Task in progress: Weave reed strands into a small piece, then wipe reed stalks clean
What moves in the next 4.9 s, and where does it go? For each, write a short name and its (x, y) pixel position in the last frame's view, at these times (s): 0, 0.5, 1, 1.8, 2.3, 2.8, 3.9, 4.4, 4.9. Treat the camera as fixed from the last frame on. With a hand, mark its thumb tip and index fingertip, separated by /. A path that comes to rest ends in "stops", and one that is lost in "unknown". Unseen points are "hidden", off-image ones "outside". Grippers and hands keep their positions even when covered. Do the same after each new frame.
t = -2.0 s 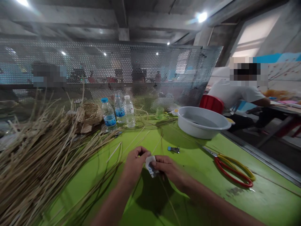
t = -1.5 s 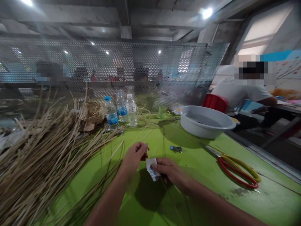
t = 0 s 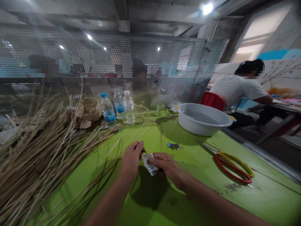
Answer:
small folded white wipe: (150, 164) (150, 171) (153, 154) (160, 144) (166, 138) (166, 137) (160, 144) (164, 139) (166, 137)
thin reed stalk: (162, 178) (141, 153) (132, 146) (160, 125) (165, 145) (164, 147) (159, 151) (162, 148) (162, 147)
left hand: (145, 141)/(144, 152) (128, 134)/(128, 142) (126, 132)/(127, 141) (157, 148)/(157, 159) (166, 160)/(160, 165) (164, 158)/(159, 164) (161, 158)/(157, 164) stops
right hand: (148, 160)/(151, 167) (147, 167)/(148, 175) (152, 152)/(154, 161) (159, 144)/(157, 149) (166, 138)/(165, 143) (164, 138)/(164, 143) (162, 140)/(162, 145) stops

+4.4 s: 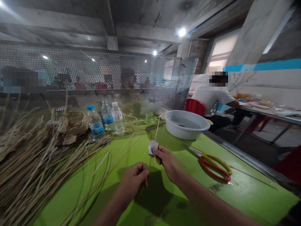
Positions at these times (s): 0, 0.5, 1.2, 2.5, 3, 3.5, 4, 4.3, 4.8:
small folded white wipe: (153, 148) (154, 147) (151, 150) (147, 155) (153, 147) (150, 152) (152, 149) (154, 147) (147, 156)
thin reed stalk: (151, 158) (151, 157) (150, 159) (149, 148) (151, 155) (148, 162) (150, 159) (150, 158) (146, 170)
right hand: (151, 149)/(152, 154) (151, 149)/(152, 155) (151, 150)/(151, 155) (149, 151)/(149, 156) (151, 148)/(150, 152) (149, 151)/(149, 154) (149, 151)/(149, 154) (150, 150)/(151, 154) (147, 154)/(148, 158)

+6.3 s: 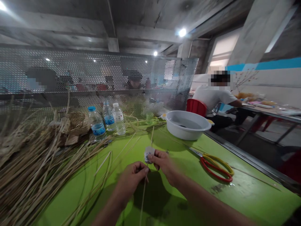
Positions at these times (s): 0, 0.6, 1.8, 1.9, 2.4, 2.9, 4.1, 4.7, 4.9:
small folded white wipe: (149, 155) (154, 147) (152, 148) (149, 151) (147, 155) (147, 157) (151, 151) (153, 150) (150, 154)
thin reed stalk: (147, 173) (149, 166) (143, 170) (143, 173) (142, 176) (143, 176) (145, 167) stops

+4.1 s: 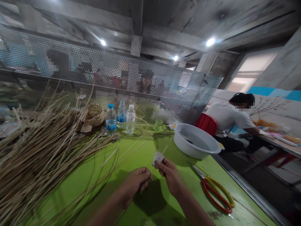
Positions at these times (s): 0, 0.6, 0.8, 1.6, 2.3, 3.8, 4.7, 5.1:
small folded white wipe: (158, 159) (159, 159) (156, 162) (172, 152) stops
thin reed stalk: (150, 172) (152, 172) (151, 172) (131, 186) stops
long reed stalk: hidden hidden hidden hidden hidden hidden (118, 155) (125, 156)
left hand: (152, 171)/(151, 180) (150, 174)/(149, 181) (150, 174)/(148, 181) (136, 159)/(134, 164) unknown
right hand: (156, 161)/(156, 163) (156, 161)/(157, 164) (155, 162)/(156, 166) (171, 152)/(172, 155) (174, 151)/(174, 154) stops

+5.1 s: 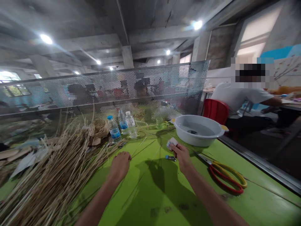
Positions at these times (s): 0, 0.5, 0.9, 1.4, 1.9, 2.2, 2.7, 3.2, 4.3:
small folded white wipe: (172, 144) (166, 144) (157, 154) (169, 144) (158, 154) (164, 147) (164, 146) (167, 145) hidden
long reed stalk: (130, 158) (149, 154) (154, 161) (158, 163) (154, 162) (156, 161) (158, 161) (159, 161) (182, 137)
left hand: (128, 160)/(130, 161) (150, 154)/(149, 157) (155, 163)/(154, 168) (157, 166)/(154, 171) (158, 163)/(155, 168) (155, 164)/(153, 169) (158, 165)/(154, 171) (158, 165)/(156, 170) (177, 131)/(176, 133)
right hand: (170, 143)/(172, 149) (165, 145)/(164, 150) (157, 153)/(157, 157) (165, 146)/(166, 149) (158, 152)/(159, 156) (162, 148)/(161, 153) (164, 146)/(164, 151) (165, 145)/(165, 149) (157, 151)/(158, 158)

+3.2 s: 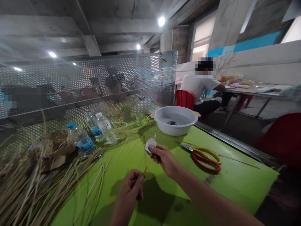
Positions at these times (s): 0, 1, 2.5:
small folded white wipe: (150, 146) hidden (140, 161)
long reed stalk: (145, 169) (165, 133) hidden
left hand: (145, 175)/(143, 181) (159, 127)/(158, 130) (127, 174)/(125, 170)
right hand: (149, 148)/(149, 152) (141, 156)/(144, 164) (140, 159)/(143, 164)

